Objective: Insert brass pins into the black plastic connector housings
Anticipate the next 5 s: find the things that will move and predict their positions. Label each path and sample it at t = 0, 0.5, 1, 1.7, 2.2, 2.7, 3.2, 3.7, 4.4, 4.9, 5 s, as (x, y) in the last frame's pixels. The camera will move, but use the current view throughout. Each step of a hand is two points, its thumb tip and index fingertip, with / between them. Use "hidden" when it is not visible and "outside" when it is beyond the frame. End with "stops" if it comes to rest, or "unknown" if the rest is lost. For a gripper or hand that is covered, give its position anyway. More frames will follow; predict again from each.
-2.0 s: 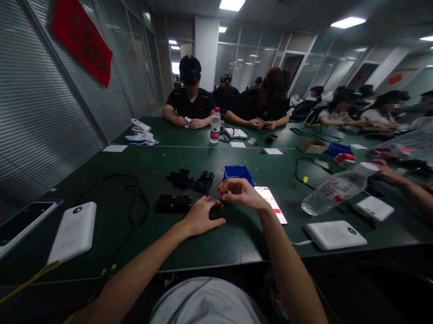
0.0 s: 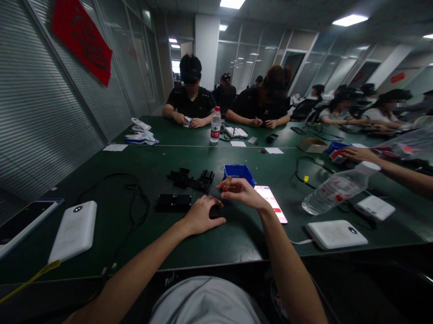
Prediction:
small amber-handled screwdriver: (224, 188) (224, 189) (224, 188) (217, 190) (219, 198) stops
right hand: (220, 197)/(216, 189) (223, 199)/(219, 187) (223, 196)/(219, 187) (221, 193)/(218, 187) (224, 200)/(218, 195) (223, 201)/(218, 194) (223, 181)/(226, 178) (222, 191)/(228, 183) (228, 191)/(231, 188) (226, 189)/(229, 178) (225, 189)/(228, 177)

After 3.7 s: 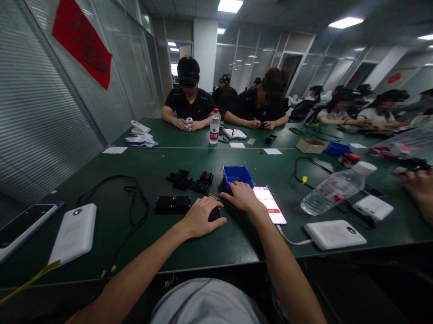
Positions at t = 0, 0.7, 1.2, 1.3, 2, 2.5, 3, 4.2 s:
left hand: (225, 219)/(223, 209) (225, 219)/(224, 208) (225, 219)/(224, 208) (225, 219)/(223, 208) (225, 220)/(224, 208) (226, 220)/(224, 208) (225, 220)/(224, 207) (221, 209)/(223, 198)
right hand: (222, 192)/(227, 185) (227, 193)/(230, 189) (225, 190)/(228, 179) (224, 190)/(228, 179) (222, 192)/(226, 168) (224, 182)/(227, 163) (229, 189)/(227, 164) (226, 196)/(226, 161)

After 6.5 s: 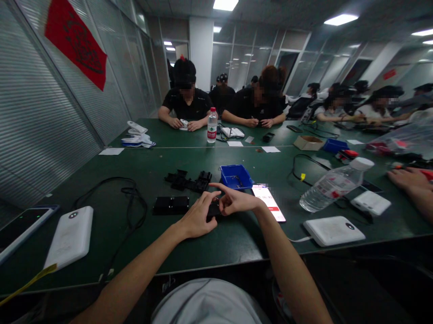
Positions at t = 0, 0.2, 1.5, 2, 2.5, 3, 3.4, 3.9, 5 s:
left hand: (213, 218)/(222, 194) (214, 218)/(222, 194) (215, 217)/(222, 204) (215, 217)/(221, 210) stops
right hand: (223, 216)/(207, 185) (223, 216)/(208, 185) (222, 215)/(210, 182) (222, 217)/(210, 182) (224, 216)/(210, 183) (221, 218)/(209, 193) (220, 217)/(220, 203) (219, 216)/(220, 215) (224, 206)/(219, 202)

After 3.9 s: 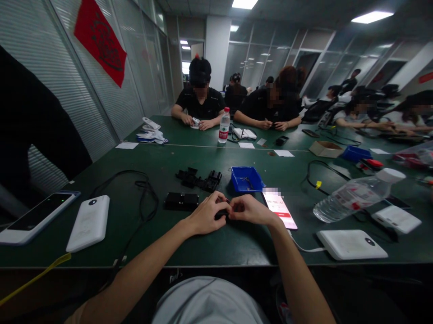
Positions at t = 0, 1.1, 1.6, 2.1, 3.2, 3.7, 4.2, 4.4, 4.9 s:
left hand: (224, 217)/(231, 214) (227, 219)/(230, 212) (226, 219)/(228, 216) (224, 221)/(227, 216) (224, 219)/(223, 208) stops
right hand: (228, 217)/(229, 216) (233, 207)/(228, 203) (227, 200)/(222, 197) (230, 202)/(226, 194) (239, 194)/(240, 182) (234, 200)/(235, 187) stops

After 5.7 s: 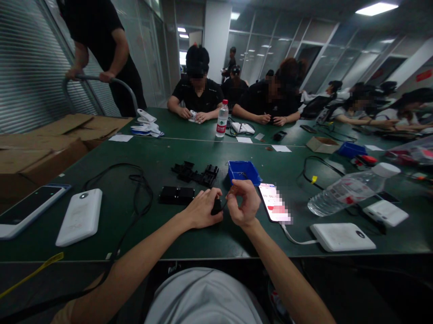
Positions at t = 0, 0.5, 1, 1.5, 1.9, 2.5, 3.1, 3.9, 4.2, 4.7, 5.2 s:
right hand: (230, 195)/(231, 182) (224, 187)/(224, 180) (238, 188)/(230, 192) (239, 187)/(231, 189) (235, 198)/(230, 190) (233, 193)/(232, 184) (236, 183)/(229, 184) (238, 181)/(226, 188) (237, 186)/(230, 186) (233, 194)/(227, 187) (232, 192)/(223, 186)

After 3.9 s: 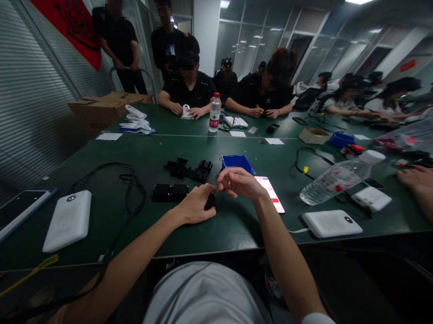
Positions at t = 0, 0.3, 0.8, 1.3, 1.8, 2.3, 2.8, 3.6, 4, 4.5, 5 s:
left hand: (214, 207)/(218, 195) (213, 207)/(218, 194) (213, 208)/(218, 194) (213, 207)/(218, 193) (214, 207)/(213, 196) (214, 205)/(215, 194) (212, 206)/(215, 195) (213, 207)/(216, 196) (218, 209)/(221, 197) (220, 199)/(223, 199) (219, 205)/(222, 195)
right hand: (230, 175)/(219, 182) (229, 180)/(223, 180) (225, 188)/(220, 181) (225, 186)/(216, 180) (219, 196)/(220, 192) (222, 195)/(217, 185) (220, 197)/(216, 189) (219, 195)/(215, 192) (221, 197)/(213, 184) (221, 195)/(218, 193) (220, 196)/(214, 183)

